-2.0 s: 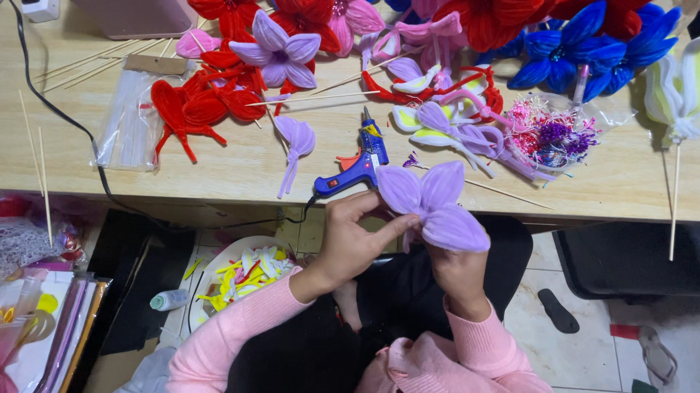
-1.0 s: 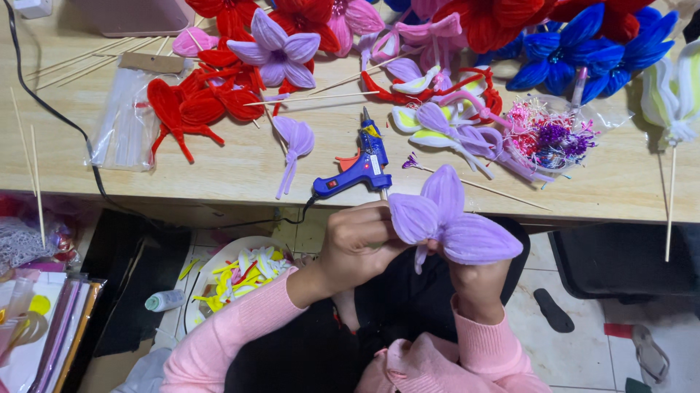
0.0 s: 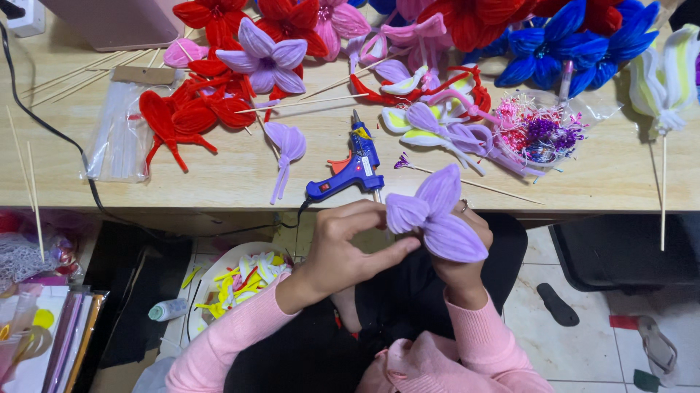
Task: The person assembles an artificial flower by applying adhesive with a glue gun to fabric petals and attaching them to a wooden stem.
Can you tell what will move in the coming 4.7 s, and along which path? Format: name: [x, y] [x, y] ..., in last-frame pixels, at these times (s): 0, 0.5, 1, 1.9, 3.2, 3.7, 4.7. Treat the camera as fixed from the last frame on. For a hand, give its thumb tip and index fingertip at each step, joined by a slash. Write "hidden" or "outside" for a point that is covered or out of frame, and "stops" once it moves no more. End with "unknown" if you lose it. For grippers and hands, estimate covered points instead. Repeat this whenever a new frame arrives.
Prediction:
lavender pipe-cleaner flower: [435, 216] [431, 222] [431, 224] [420, 230] [443, 213] [436, 208] [449, 199]
blue hot glue gun: [354, 167] [354, 167] [354, 167] [354, 167] [354, 167] [354, 167] [369, 227]
left hand: [416, 239]/[393, 232] [407, 228]/[394, 214] [394, 209]/[393, 215] [378, 206]/[377, 185] [359, 202]/[360, 184] [331, 192]/[317, 170] [380, 262]/[357, 235]
right hand: [415, 220]/[425, 231] [420, 222]/[425, 235] [421, 222]/[432, 237] [399, 237]/[412, 241] [410, 228]/[429, 233] [413, 224]/[419, 232] [419, 220]/[431, 220]

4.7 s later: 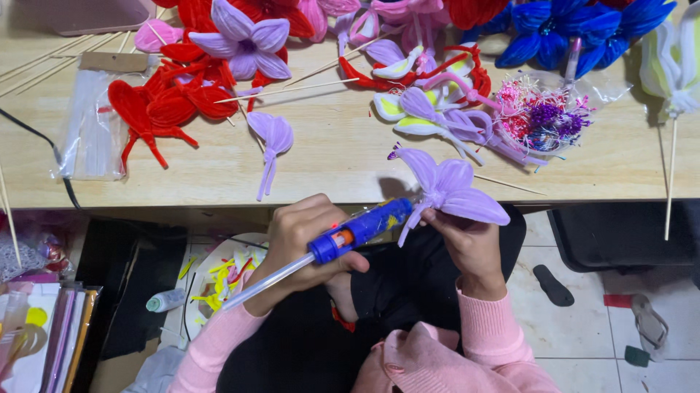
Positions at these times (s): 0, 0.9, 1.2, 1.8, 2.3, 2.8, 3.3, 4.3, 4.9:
lavender pipe-cleaner flower: [446, 192] [452, 193] [460, 191] [465, 192] [442, 202] [444, 220] [450, 220] [433, 218] [427, 215]
blue hot glue gun: [359, 230] [365, 238] [359, 241] [341, 157] stops
lavender pipe-cleaner petal: [273, 133] [273, 133] [273, 133] [273, 133] [279, 127] [372, 193] [378, 201] [388, 200] [385, 199]
left hand: [371, 268]/[348, 236] [387, 262]/[349, 243] [377, 262]/[347, 242] [317, 170]/[305, 151] [288, 149]/[275, 138] [386, 220]/[377, 200] [397, 218]/[388, 215] [405, 210]/[396, 222] [406, 210]/[399, 212]
right hand: [414, 214]/[427, 214] [415, 213]/[428, 214] [427, 208]/[443, 212] [440, 210]/[448, 213] [412, 218]/[429, 230] [423, 231]/[441, 234] [414, 224]/[440, 223] [410, 225]/[434, 224] [406, 229]/[429, 218]

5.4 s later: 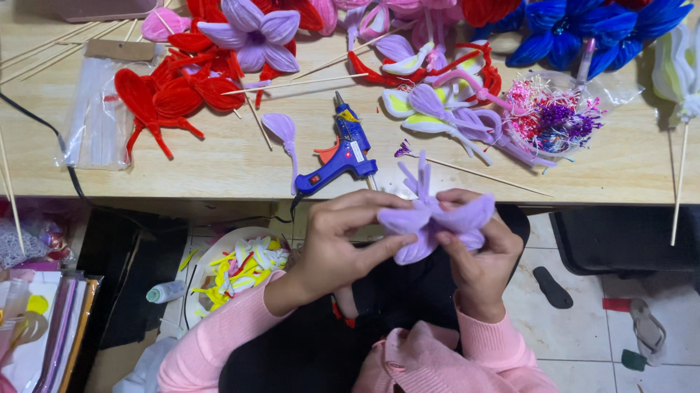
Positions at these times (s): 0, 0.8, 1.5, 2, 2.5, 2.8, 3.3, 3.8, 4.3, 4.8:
lavender pipe-cleaner flower: [435, 218] [444, 232] [424, 211] [421, 214] [422, 215] [419, 217] [422, 214] [422, 217] [423, 224] [427, 230]
lavender pipe-cleaner petal: [402, 221] [412, 247] [393, 192] [386, 199] [388, 202] [387, 202] [386, 202] [390, 206] [392, 211] [397, 213]
left hand: [412, 235]/[408, 220] [424, 250]/[426, 241] [399, 209]/[396, 208] [402, 219]/[396, 173] [401, 220]/[399, 182] [402, 221]/[398, 182] [394, 209]/[400, 181] [395, 211]/[401, 185] [398, 222]/[398, 188] [402, 220]/[402, 190]
right hand: [437, 231]/[441, 214] [440, 239]/[449, 232] [433, 203]/[433, 206] [425, 203]/[426, 206] [430, 203]/[428, 210] [421, 209]/[425, 211] [427, 204]/[427, 206] [426, 210]/[425, 207] [416, 231]/[429, 213] [419, 230]/[431, 218]

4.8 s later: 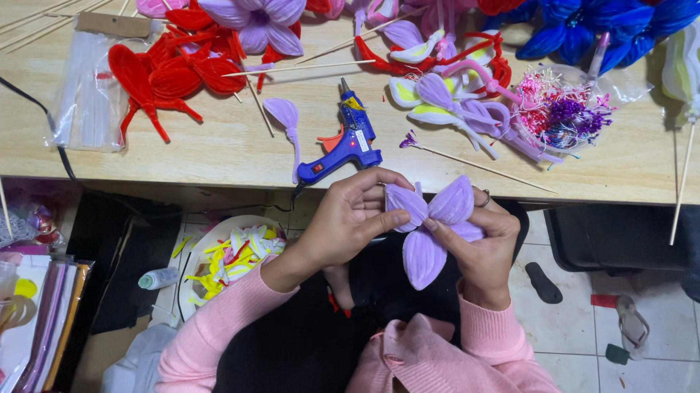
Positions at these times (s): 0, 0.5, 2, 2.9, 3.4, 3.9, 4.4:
lavender pipe-cleaner flower: [434, 225] [442, 220] [443, 225] [441, 221] [430, 198] stops
lavender pipe-cleaner petal: [406, 206] [414, 205] [413, 198] [401, 194] [385, 185] [385, 183] [391, 186]
left hand: [410, 214]/[411, 183] [413, 235]/[403, 167] [415, 213]/[416, 210] [408, 217]/[405, 206] [410, 208]/[396, 197] [407, 202]/[401, 195] [407, 203]/[405, 194]
right hand: [424, 224]/[438, 212] [434, 214]/[440, 205] [445, 218]/[448, 218] [490, 270]/[453, 178] [424, 211]/[435, 209] [407, 207]/[426, 219] [421, 216]/[433, 230]

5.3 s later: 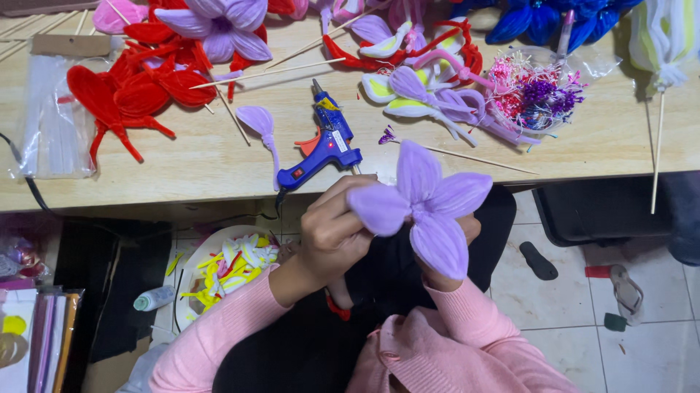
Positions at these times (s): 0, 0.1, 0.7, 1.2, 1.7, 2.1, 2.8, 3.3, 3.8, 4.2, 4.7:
lavender pipe-cleaner flower: [427, 205] [434, 204] [424, 201] [425, 212] [448, 201] [501, 207] [472, 199] [443, 175] [439, 173] [449, 175] [445, 174]
blue hot glue gun: [328, 144] [328, 144] [328, 144] [328, 144] [328, 144] [328, 144] [299, 181] [387, 232] [386, 232] [398, 244] [400, 242]
lavender pipe-cleaner petal: [378, 207] [387, 211] [374, 201] [378, 212] [405, 205] [466, 205] [437, 195] [408, 166] [401, 169] [415, 192] [412, 185]
left hand: [380, 202]/[385, 220] [381, 203]/[391, 222] [404, 208]/[397, 209] [401, 211]/[398, 222] [333, 182]/[325, 183] [128, 186]/[137, 185] [328, 197]/[310, 200] [412, 256]/[366, 230] [413, 251]/[365, 226] [406, 244]/[379, 230] [408, 249]/[375, 229]
right hand: [406, 202]/[415, 212] [410, 198]/[418, 209] [415, 203]/[421, 222] [414, 216]/[422, 232] [424, 205]/[433, 217] [473, 232]/[482, 241] [455, 218]/[460, 221] [426, 196]/[429, 197] [426, 199]/[424, 197] [446, 190]/[438, 176] [463, 192]/[447, 182]

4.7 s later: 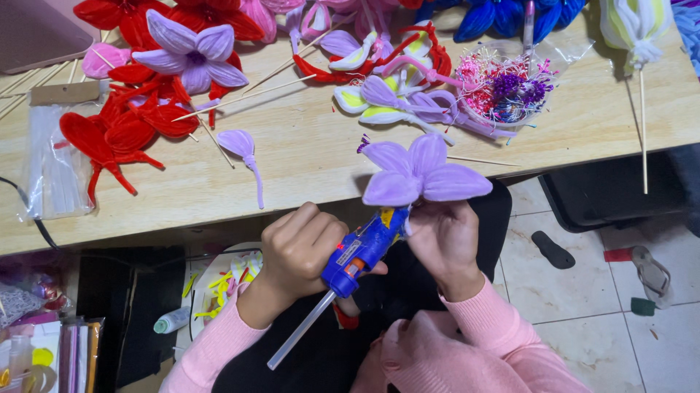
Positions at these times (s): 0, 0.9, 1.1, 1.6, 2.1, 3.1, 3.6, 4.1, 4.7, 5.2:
lavender pipe-cleaner flower: [422, 176] [418, 169] [415, 169] [407, 171] [413, 168] [439, 163] [511, 162] [551, 170] [538, 170] [490, 159]
blue hot glue gun: [363, 251] [355, 243] [353, 243] [359, 244] [354, 243] [315, 176] stops
lavender pipe-cleaner petal: [392, 190] [381, 168] [378, 165] [371, 172] [378, 168] [403, 158] [474, 152] [510, 155] [497, 157] [455, 146]
wooden skewer with purple stamens: [448, 157] [448, 157] [448, 157] [448, 157] [448, 157] [448, 157] [448, 157] [433, 156] [418, 221] [394, 259]
left hand: [370, 257]/[343, 240] [363, 249]/[339, 232] [356, 243]/[333, 237] [358, 235]/[329, 249] [363, 243]/[330, 243] [279, 184]/[264, 169] [419, 188]/[419, 154] [428, 187]/[425, 141] [417, 221]/[415, 212] [392, 291]/[403, 262]
right hand: [443, 191]/[425, 184] [406, 201]/[406, 191] [407, 204]/[406, 193] [400, 205]/[400, 186] [408, 200]/[410, 179] [426, 196]/[429, 185] [487, 197]/[491, 185] [517, 201]/[521, 185] [510, 201]/[514, 193] [475, 193]/[477, 183]

